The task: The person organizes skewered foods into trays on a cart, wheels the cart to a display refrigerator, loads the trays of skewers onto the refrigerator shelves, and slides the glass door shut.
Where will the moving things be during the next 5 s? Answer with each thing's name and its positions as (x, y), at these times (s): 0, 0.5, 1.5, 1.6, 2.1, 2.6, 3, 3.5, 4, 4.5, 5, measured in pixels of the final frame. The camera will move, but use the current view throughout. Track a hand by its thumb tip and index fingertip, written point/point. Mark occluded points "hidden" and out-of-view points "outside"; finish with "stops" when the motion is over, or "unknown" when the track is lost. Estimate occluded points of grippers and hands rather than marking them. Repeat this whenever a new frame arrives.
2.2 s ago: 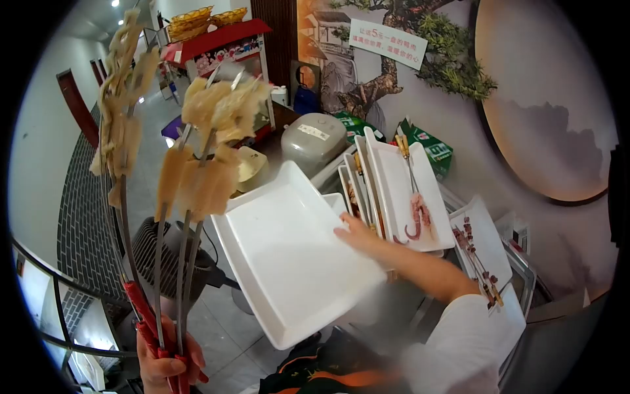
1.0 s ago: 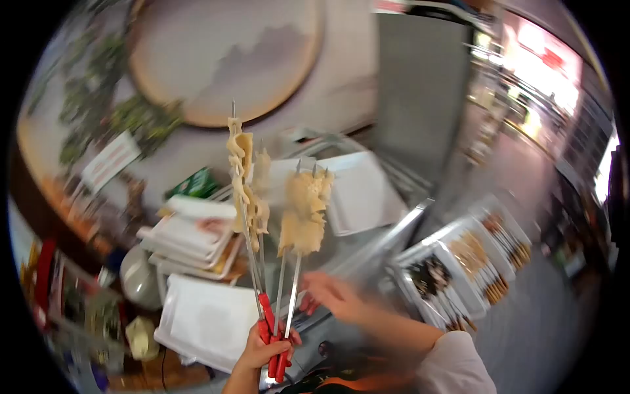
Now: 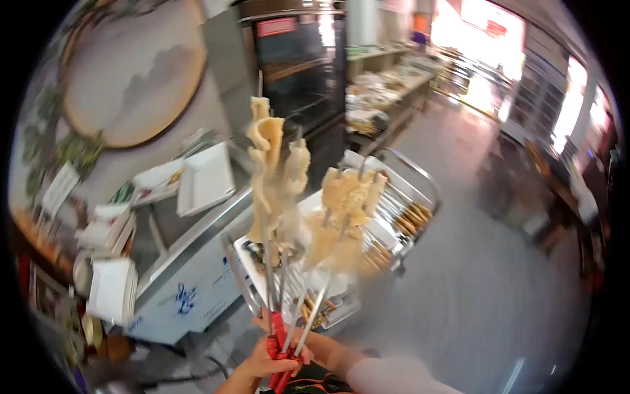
bunch of red-handled tripe skewers: (293, 254) outside hidden hidden hidden hidden hidden hidden hidden hidden hidden
steel serving cart: (330, 241) outside outside outside outside outside outside hidden hidden hidden hidden
left hand: (297, 366)/(300, 345) outside unknown
right hand: (252, 322)/(259, 309) (292, 339)/(294, 329) outside outside unknown

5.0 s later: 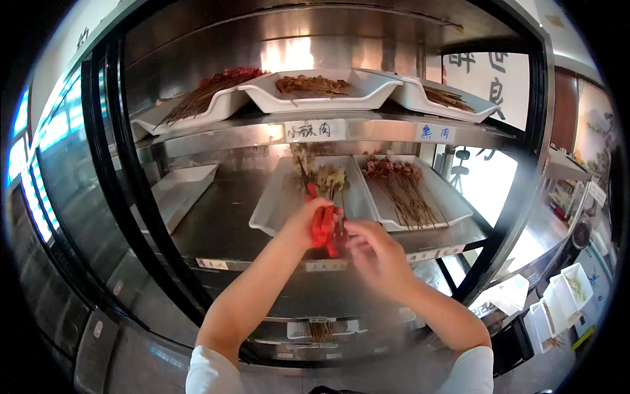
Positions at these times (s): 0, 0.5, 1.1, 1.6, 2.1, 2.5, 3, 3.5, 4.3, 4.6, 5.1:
bunch of red-handled tripe skewers: (321, 197) (319, 201) (309, 207) (305, 203) (312, 203) (320, 206) stops
white tray of red-handled skewers: (310, 195) (310, 195) (310, 195) (310, 195) (310, 195) (310, 195) (318, 196) (322, 198) (338, 204) (347, 201) (289, 196)
white tray of bamboo meat skewers: (408, 192) (408, 192) (408, 192) (408, 192) (408, 192) (408, 192) (408, 192) (417, 191) (429, 194) (431, 195) (373, 168)
left hand: (328, 201)/(335, 210) (319, 196)/(325, 207) (292, 221)/(288, 208) (315, 240)/(309, 225) (293, 232)/(297, 223) (258, 217)/(252, 204) (268, 221)/(262, 210) (266, 220)/(264, 199) (282, 223)/(281, 201) (363, 259)/(375, 230) (318, 225)/(328, 204)
right hand: (356, 254)/(350, 232) (327, 243)/(328, 227) (322, 202)/(319, 194) (303, 178)/(311, 173) (318, 200)/(323, 196) (318, 212)/(324, 200) (332, 222)/(335, 218) (398, 229)/(397, 218) (420, 231)/(420, 215) (478, 224)/(484, 212) (405, 168)/(412, 161)

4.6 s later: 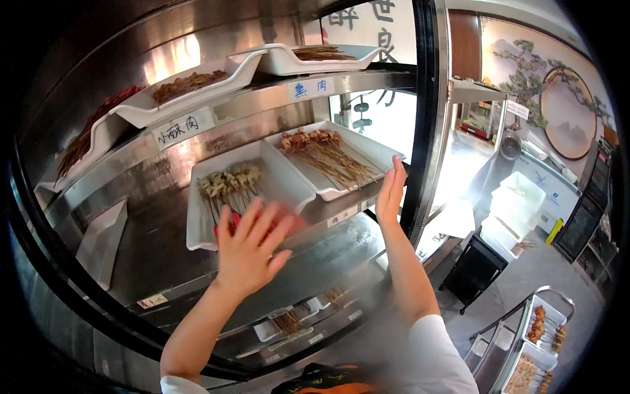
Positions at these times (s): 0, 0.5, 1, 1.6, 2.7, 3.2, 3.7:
steel serving cart: (522, 350) (522, 350) (522, 350) (534, 363) (505, 337) stops
black-framed sliding glass door: hidden hidden hidden hidden (59, 258) (93, 231) (176, 203)
white tray of red-handled skewers: (246, 195) (191, 211) (189, 197) stops
white tray of bamboo meat skewers: (335, 158) (267, 152) (277, 136) stops
left hand: (279, 248)/(278, 216) (227, 230)/(227, 206) (300, 327)/(311, 307) outside (142, 375)/(140, 366) (130, 370)/(129, 371) (94, 374)/(92, 370)
right hand: (391, 171)/(394, 158) (293, 142)/(299, 132) (434, 378)/(443, 369) outside (138, 347)/(140, 336) (195, 318)/(201, 303) (337, 217)/(346, 208)

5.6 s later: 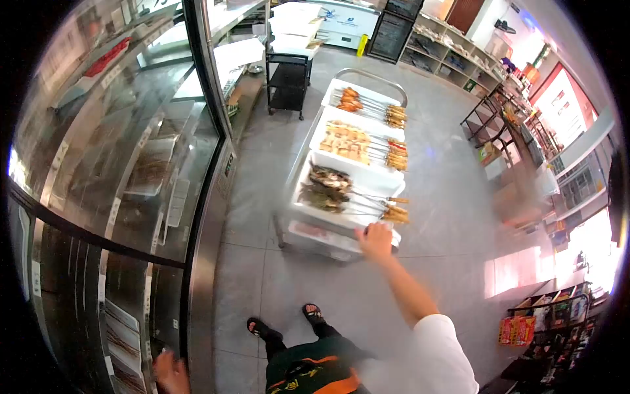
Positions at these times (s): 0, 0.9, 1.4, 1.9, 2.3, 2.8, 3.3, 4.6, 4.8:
steel serving cart: (349, 167) (337, 145) stops
white tray of dark fish skewers: (349, 197) (332, 188) (328, 106) hidden hidden hidden hidden hidden hidden
white tray of pale squid skewers: (357, 145) (357, 145) (357, 145) (357, 145) (357, 145) (357, 145) (357, 145) (357, 145) (344, 148)
empty white display tray: hidden hidden hidden hidden hidden (47, 80) (83, 46) stops
left hand: (173, 371)/(171, 363) (329, 231)/(315, 243) (380, 224)/(316, 206) unknown
right hand: (357, 232)/(369, 233) (394, 183)/(383, 177) (454, 106)/(435, 96) unknown

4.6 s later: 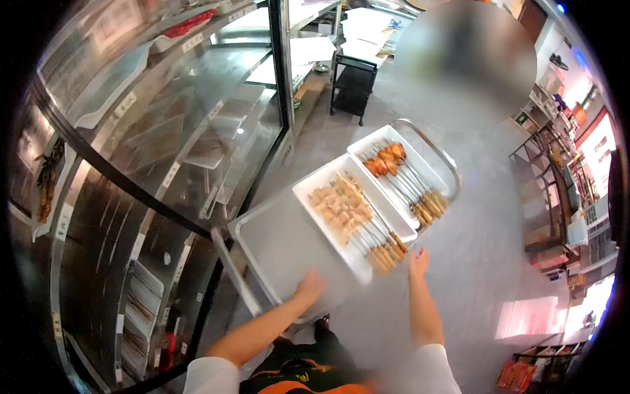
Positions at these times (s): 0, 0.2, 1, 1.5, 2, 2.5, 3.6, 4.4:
white tray of pale squid skewers: (352, 217) (352, 216) (248, 274) (110, 316) (99, 321) (97, 344) hidden (32, 282)
left hand: (325, 283)/(316, 272) (351, 263)/(343, 261) (246, 346)/(241, 332) (122, 360)/(117, 350) (97, 346)/(99, 349) (104, 369)/(100, 365) unknown
right hand: (412, 252)/(420, 248) (410, 239)/(411, 239) (374, 295)/(370, 284) (150, 315)/(150, 308) (104, 297)/(108, 299) (101, 322)/(105, 323) unknown

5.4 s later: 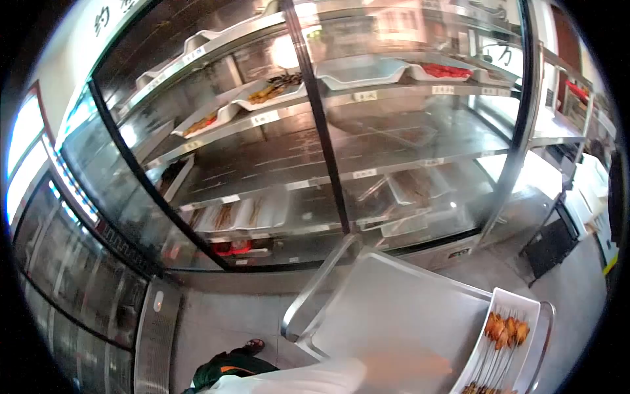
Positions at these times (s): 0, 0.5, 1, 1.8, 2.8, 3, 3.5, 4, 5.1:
white tray of chicken wing skewers: (500, 345) hidden hidden (149, 120) (158, 127) (165, 126) (169, 130) (169, 130) hidden

